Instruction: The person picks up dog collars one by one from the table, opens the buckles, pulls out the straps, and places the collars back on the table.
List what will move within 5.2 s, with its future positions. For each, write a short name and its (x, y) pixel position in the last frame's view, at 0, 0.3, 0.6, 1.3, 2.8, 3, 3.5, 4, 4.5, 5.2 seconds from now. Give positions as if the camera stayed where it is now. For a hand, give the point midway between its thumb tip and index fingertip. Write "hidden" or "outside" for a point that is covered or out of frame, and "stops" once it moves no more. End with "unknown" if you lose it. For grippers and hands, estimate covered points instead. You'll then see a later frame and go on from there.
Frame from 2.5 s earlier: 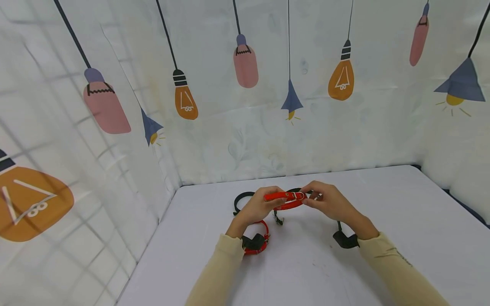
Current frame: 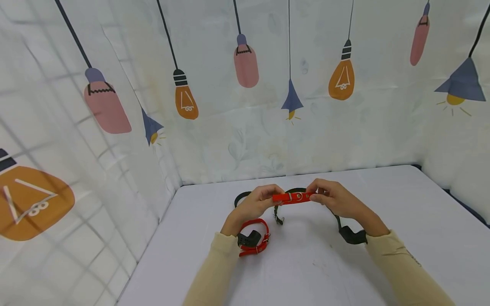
red dog collar: (292, 198) (293, 201) (295, 205) (295, 202) (298, 195) (299, 195) (300, 191) (304, 196) (306, 200) (306, 205)
left hand: (277, 201) (277, 206) (277, 208) (287, 198) (270, 197) (269, 196) (269, 196) (274, 199) (282, 208) (286, 223)
right hand: (303, 199) (304, 201) (306, 204) (301, 199) (313, 193) (314, 193) (317, 191) (319, 198) (320, 203) (318, 219)

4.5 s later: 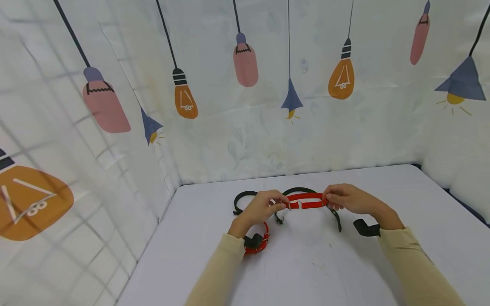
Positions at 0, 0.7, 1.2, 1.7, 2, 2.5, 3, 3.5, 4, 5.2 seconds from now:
red dog collar: (257, 238) (257, 238) (257, 238) (257, 238) (257, 238) (257, 238) (255, 237) (258, 231) (273, 209) (288, 206)
left hand: (282, 208) (285, 223) (280, 221) (270, 206) (257, 210) (238, 245) (239, 249) (241, 232) (254, 208) (268, 201)
right hand: (320, 203) (318, 218) (317, 215) (310, 206) (298, 208) (267, 237) (262, 246) (262, 235) (274, 208) (285, 196)

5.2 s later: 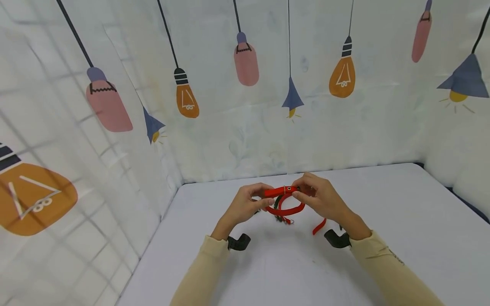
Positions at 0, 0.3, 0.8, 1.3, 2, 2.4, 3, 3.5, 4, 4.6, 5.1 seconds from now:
left hand: (269, 199) (269, 199) (268, 197) (271, 201) (269, 198) (268, 197) (274, 199) (274, 200) (276, 202) (274, 207) (273, 209)
right hand: (286, 194) (288, 191) (290, 191) (287, 194) (296, 183) (295, 183) (293, 184) (291, 183) (289, 185) (287, 189) (289, 191)

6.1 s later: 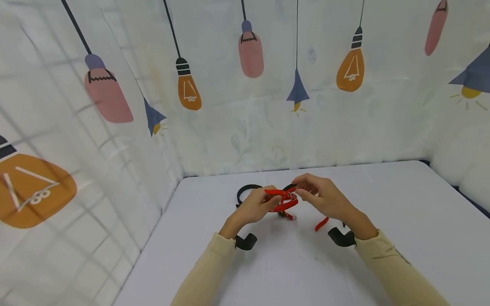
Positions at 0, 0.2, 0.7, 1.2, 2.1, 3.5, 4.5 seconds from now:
left hand: (276, 202) (275, 200) (273, 197) (271, 195) (270, 194) (267, 188) (269, 190)

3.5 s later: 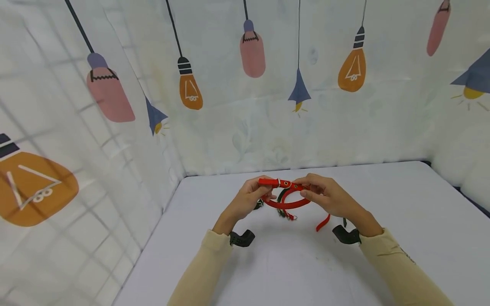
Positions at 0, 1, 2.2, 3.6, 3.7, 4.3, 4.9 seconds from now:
red dog collar: (286, 193) (287, 194) (301, 186) (304, 194) (306, 194) (305, 194) (296, 200)
left hand: (268, 188) (270, 190) (273, 191) (290, 218) (290, 217) (288, 217) (257, 198)
right hand: (291, 192) (288, 192) (308, 189) (314, 218) (316, 218) (318, 217) (307, 201)

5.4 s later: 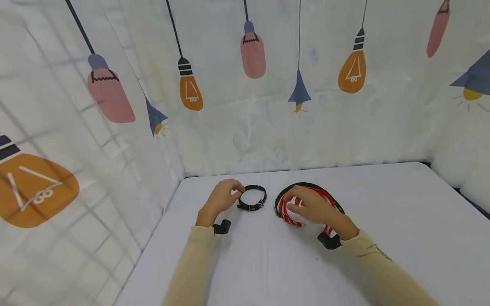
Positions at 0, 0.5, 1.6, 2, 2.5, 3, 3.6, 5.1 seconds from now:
black dog collar: (253, 197) (251, 197) (255, 189) (272, 192) (288, 199) (292, 202) (290, 201) (284, 201)
left hand: (235, 195) (235, 204) (241, 194) (258, 192) (270, 194) stops
right hand: (281, 206) (254, 206) (256, 194) (278, 191) (290, 193) (289, 195) (291, 188) (294, 186)

